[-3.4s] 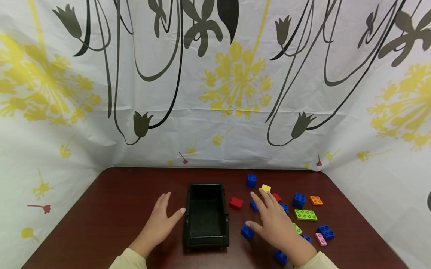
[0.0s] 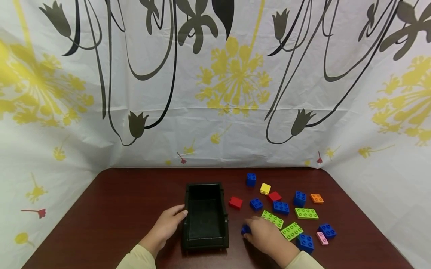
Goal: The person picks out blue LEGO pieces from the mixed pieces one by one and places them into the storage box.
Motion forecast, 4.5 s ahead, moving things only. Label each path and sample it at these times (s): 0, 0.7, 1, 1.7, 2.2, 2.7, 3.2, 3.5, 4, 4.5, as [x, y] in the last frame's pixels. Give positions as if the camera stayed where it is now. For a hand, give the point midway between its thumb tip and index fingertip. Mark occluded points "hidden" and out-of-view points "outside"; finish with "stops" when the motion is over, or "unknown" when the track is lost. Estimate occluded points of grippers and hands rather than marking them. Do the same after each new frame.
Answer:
small blue LEGO brick: [247, 230] [249, 231] [249, 228] [240, 219] [229, 219] [216, 223] [206, 227] [202, 227] [199, 226] [196, 226]
right hand: [249, 232] [251, 233] [250, 229] [241, 219] [230, 219] [217, 224] [208, 227] [204, 227] [200, 226] [197, 226]

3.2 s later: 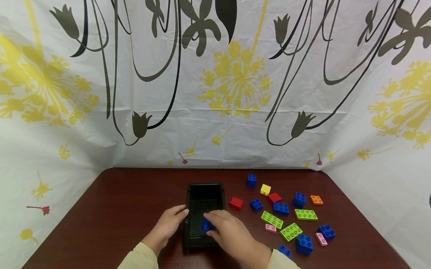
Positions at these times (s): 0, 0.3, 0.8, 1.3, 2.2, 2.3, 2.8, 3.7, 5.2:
small blue LEGO brick: [207, 225] [204, 225] [200, 224] [197, 224] [194, 228] [194, 228] [194, 230] stops
right hand: [209, 225] [205, 225] [201, 224] [198, 224] [195, 230] stops

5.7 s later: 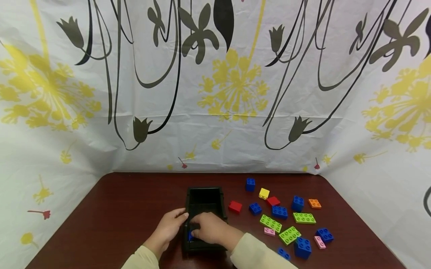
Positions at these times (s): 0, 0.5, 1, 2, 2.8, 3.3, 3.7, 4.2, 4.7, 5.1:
right hand: [194, 230] [199, 222] [207, 221] [232, 224] [250, 230] [261, 241] [270, 249] [274, 255] [278, 259] [279, 262]

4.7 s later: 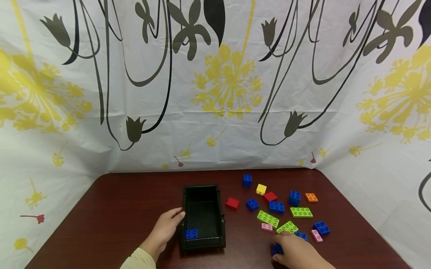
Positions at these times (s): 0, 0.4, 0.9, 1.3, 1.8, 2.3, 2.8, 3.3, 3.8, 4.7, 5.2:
small blue LEGO brick: [277, 250] [277, 251] [277, 251] [274, 249] [268, 242] [258, 233] [247, 222] [233, 222] [221, 223] [202, 221] [198, 220]
right hand: [276, 254] [276, 258] [276, 258] [273, 255] [268, 245] [258, 234] [247, 224] [233, 224] [222, 225] [205, 222] [200, 220]

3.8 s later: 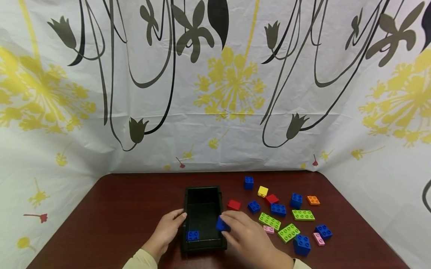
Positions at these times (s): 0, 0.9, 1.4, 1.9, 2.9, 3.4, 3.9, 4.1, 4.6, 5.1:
small blue LEGO brick: [223, 224] [204, 222] [199, 221] [195, 220] [192, 223] [192, 225] stops
right hand: [224, 226] [207, 224] [201, 221] [197, 220] [195, 224] stops

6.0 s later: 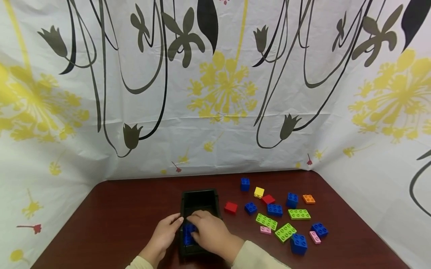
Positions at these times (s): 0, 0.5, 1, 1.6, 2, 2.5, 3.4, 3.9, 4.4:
right hand: [193, 228] [200, 221] [210, 217] [217, 216] [223, 211] [233, 205] [248, 204] [250, 206] [251, 210]

